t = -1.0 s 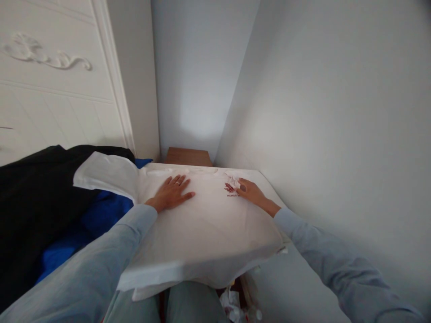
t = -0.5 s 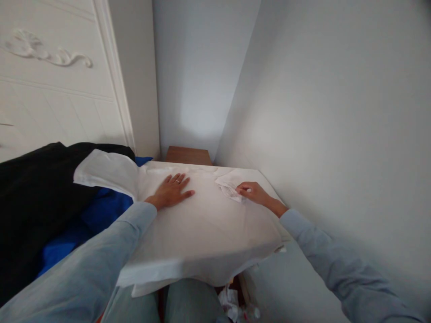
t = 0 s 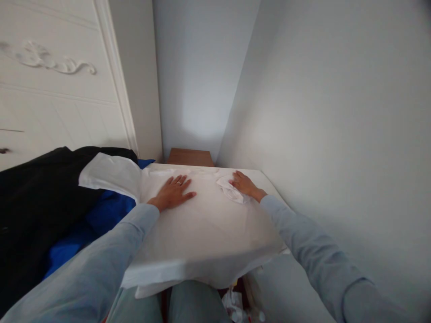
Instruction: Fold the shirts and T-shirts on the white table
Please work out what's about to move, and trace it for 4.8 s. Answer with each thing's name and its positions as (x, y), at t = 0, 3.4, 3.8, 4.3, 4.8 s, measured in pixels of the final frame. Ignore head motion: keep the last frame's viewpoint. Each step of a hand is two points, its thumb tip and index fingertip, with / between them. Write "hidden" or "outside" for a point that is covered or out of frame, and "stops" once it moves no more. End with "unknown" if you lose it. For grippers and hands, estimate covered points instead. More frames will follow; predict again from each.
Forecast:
white T-shirt: (207, 220) (209, 229) (208, 227) (201, 231) (205, 231)
left hand: (195, 193)/(190, 180) (156, 184)/(153, 183) (154, 208)/(152, 195) (148, 220)/(152, 209) (153, 223)/(156, 210)
right hand: (231, 182)/(231, 175) (232, 181)/(231, 176) (232, 181)/(233, 175) (233, 181)/(233, 177) (171, 176)/(170, 176)

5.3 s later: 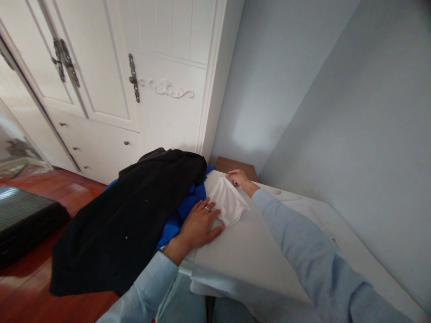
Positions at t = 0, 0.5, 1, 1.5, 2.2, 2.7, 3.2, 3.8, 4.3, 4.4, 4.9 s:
white T-shirt: (256, 249) (257, 250) (259, 252) (262, 255) (263, 256) (264, 259) (264, 259) (260, 255) (259, 255) (259, 255) (254, 254)
left hand: (223, 228)/(221, 211) (223, 229)/(222, 213) (222, 228)/(221, 211) (221, 224)/(217, 209) (220, 225)/(218, 208) (221, 225)/(219, 208) (222, 222)/(219, 209) (221, 219)/(218, 211) (219, 217)/(217, 211) stops
right hand: (227, 176)/(227, 176) (224, 182)/(226, 183) (238, 183)/(233, 180) (249, 210)/(241, 205) (252, 212)/(242, 208) (240, 223)/(234, 224) (232, 222)/(227, 214) (221, 196)/(220, 185) (217, 193)/(217, 181) (214, 191)/(215, 180) (213, 191)/(213, 181)

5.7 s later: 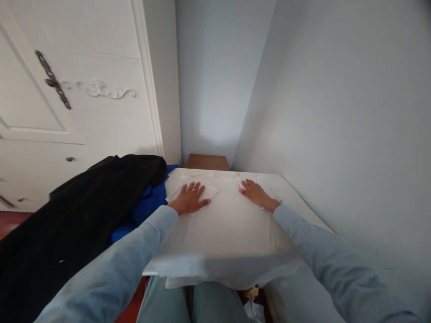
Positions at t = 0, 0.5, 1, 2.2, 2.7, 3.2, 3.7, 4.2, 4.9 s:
white T-shirt: (224, 224) (224, 224) (224, 224) (226, 222) (225, 223) (230, 226) (230, 222) (230, 230) (231, 229)
left hand: (209, 201)/(204, 187) (208, 191)/(205, 179) (221, 218)/(210, 203) (173, 280)/(161, 262) (175, 277)/(163, 267) (168, 290)/(165, 283) unknown
right hand: (240, 190)/(241, 183) (240, 184)/(242, 177) (224, 213)/(220, 201) (269, 293)/(261, 284) (268, 283)/(255, 281) (291, 308)/(276, 291) (290, 309)/(287, 307) (274, 302)/(272, 297) (278, 287)/(276, 286)

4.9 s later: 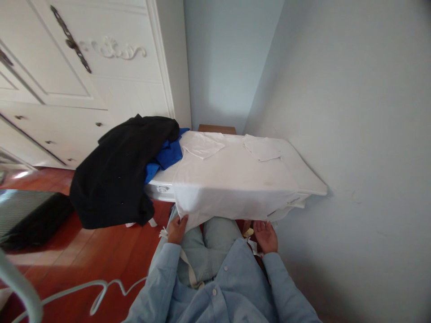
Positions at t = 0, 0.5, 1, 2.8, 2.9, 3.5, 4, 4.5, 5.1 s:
white T-shirt: (232, 179) (232, 180) (233, 180) (233, 169) (235, 166) (237, 157) (237, 150) (230, 160) (230, 160)
left hand: (187, 215)/(187, 219) (189, 216)/(188, 219) (186, 225)/(181, 217) (132, 157)/(133, 164) (131, 148)/(131, 156) (168, 104)/(163, 106) (188, 91)/(184, 94) (194, 128)/(194, 127) (194, 135)/(187, 130)
right hand: (266, 221)/(265, 220) (265, 227)/(265, 223) (268, 234)/(267, 226) unknown

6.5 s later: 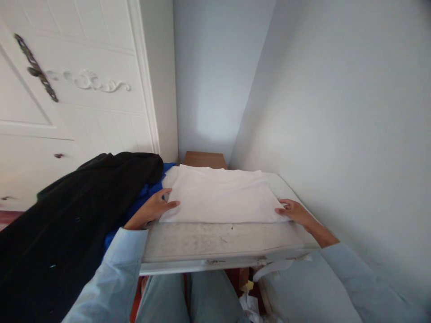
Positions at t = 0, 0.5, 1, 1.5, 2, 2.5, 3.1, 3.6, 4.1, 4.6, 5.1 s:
white T-shirt: (222, 195) (223, 196) (224, 201) (227, 200) stops
left hand: (180, 202)/(173, 191) (175, 210)/(168, 200) (168, 217)/(162, 207) (214, 205)/(211, 191) stops
right hand: (275, 208)/(277, 202) (281, 209)/(281, 204) (288, 217)/(287, 208) (237, 199)/(235, 187) (240, 185)/(240, 178) (243, 181)/(245, 174) (212, 177)/(213, 171) (250, 175)/(252, 172) (216, 228)/(211, 205) (265, 234)/(256, 216) (295, 229)/(290, 215)

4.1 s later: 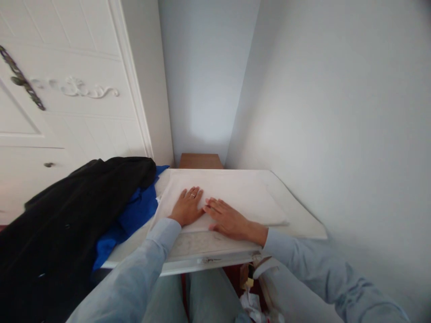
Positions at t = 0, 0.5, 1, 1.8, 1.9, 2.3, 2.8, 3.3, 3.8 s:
right hand: (209, 226)/(204, 205) (258, 230)/(250, 212) (287, 223)/(282, 209) (286, 220)/(278, 204) (288, 217)/(279, 205) (297, 216)/(286, 208) (267, 235)/(258, 215) (282, 236)/(274, 216) (228, 206)/(224, 196)

